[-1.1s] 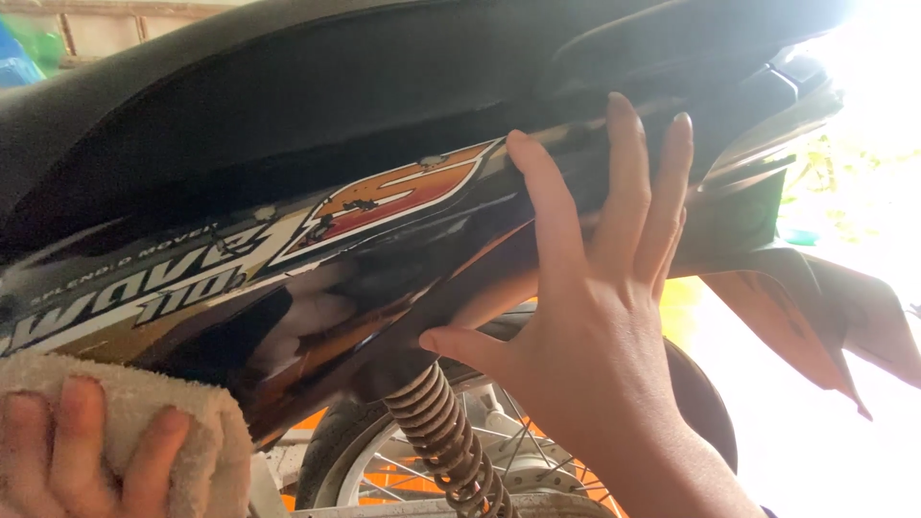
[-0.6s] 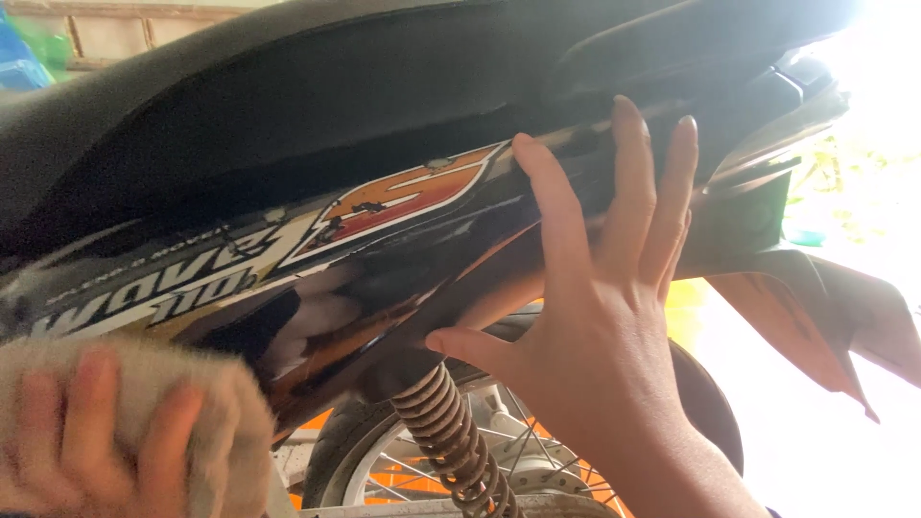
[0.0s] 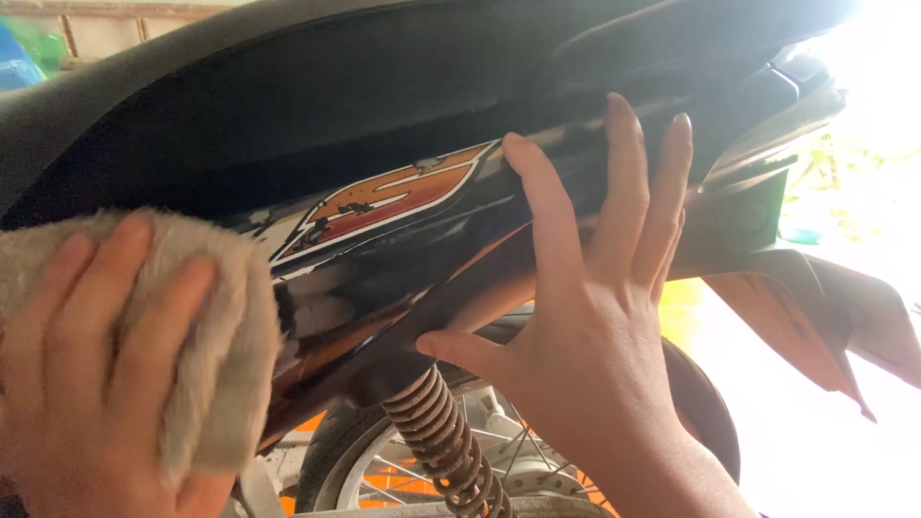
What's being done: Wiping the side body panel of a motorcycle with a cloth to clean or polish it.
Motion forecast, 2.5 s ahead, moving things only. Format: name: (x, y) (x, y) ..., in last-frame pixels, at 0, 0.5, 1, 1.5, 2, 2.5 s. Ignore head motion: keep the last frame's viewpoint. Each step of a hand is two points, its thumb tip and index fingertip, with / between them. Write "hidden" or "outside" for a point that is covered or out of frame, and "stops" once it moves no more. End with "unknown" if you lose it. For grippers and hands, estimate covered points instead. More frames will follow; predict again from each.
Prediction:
beige cleaning cloth: (155, 328) (145, 402) (153, 442) (144, 424) (142, 372) (139, 344)
left hand: (232, 394)/(200, 301) (221, 407)/(196, 373) (233, 404)/(205, 403) (212, 363)/(190, 387) (213, 312)/(179, 334) (210, 426)/(177, 292)

